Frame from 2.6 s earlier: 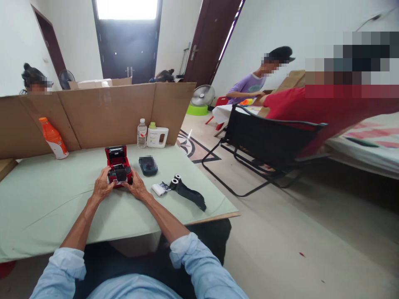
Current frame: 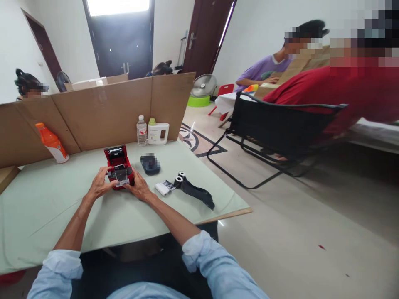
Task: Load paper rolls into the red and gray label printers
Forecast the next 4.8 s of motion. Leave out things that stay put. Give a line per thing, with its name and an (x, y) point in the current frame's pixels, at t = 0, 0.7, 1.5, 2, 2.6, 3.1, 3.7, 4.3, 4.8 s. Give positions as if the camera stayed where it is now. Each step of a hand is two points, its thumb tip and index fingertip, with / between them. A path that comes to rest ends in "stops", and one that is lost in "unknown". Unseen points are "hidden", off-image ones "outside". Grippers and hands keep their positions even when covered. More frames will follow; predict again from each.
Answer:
paper roll with black trailing strip: (120, 172) (120, 172) (120, 172) (123, 173) (119, 166) (119, 162) (117, 153) (124, 151) (154, 195)
left hand: (115, 179)/(113, 169) (117, 170)/(117, 161) (117, 178)/(120, 169) (119, 180)/(122, 172) (122, 170)/(123, 171) (122, 171)/(122, 171) unknown
right hand: (123, 185)/(129, 167) (126, 185)/(132, 167) (127, 187)/(133, 169) (130, 176)/(128, 165) (120, 160)/(119, 163) (117, 150)/(120, 155) (119, 139)/(121, 142) (133, 137)/(135, 141) (178, 198)/(177, 199)

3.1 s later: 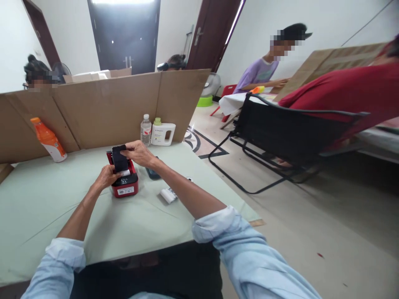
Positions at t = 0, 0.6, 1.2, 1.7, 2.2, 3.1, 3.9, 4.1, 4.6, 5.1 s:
paper roll with black trailing strip: (121, 164) (120, 155) (129, 153) (159, 202) (155, 204) (198, 185) (198, 191) (199, 191) (190, 191) (196, 197)
right hand: (121, 152)/(124, 157) (124, 140)/(125, 144) (141, 139)/(143, 143) (187, 208)/(185, 209) (188, 214)/(183, 215) (241, 207)/(234, 207) (232, 208)/(229, 199) (224, 207)/(218, 198) (208, 207)/(204, 196) (211, 213)/(203, 209)

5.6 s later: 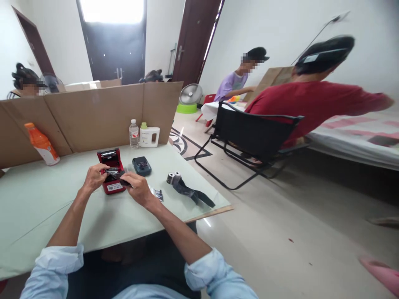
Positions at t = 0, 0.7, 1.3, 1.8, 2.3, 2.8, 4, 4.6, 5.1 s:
red and black label printer: (112, 175) (112, 175) (112, 175) (112, 175) (111, 176) (112, 175) (113, 175) (78, 181) (74, 186)
left hand: (107, 173)/(111, 169) (107, 174)/(113, 171) (107, 174)/(110, 176) (101, 164)/(101, 158) (100, 167)/(101, 158) (107, 187)/(106, 171) (111, 189)/(104, 170) (79, 193)/(66, 175) (71, 194)/(62, 176)
right hand: (125, 182)/(117, 181) (119, 175)/(114, 176) (117, 169)/(112, 170) (114, 179)/(111, 180) (113, 181)/(110, 180) (114, 184)/(111, 182) (117, 184)/(123, 168) (82, 192)/(86, 180) (91, 198)/(92, 184)

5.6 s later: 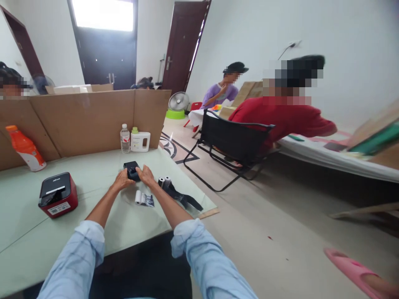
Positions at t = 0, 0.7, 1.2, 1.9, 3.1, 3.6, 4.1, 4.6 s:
small gray label printer: (132, 170) (109, 188) (108, 189) stops
left hand: (132, 182)/(129, 173) (108, 199)/(104, 187) (105, 199)/(103, 189) (105, 200)/(104, 190) (106, 205)/(98, 188) (105, 205)/(100, 190) (105, 204)/(100, 189) (107, 204)/(104, 193)
right hand: (137, 167)/(141, 166) (109, 193)/(112, 188) (110, 200)/(113, 184) (109, 201)/(112, 185) stops

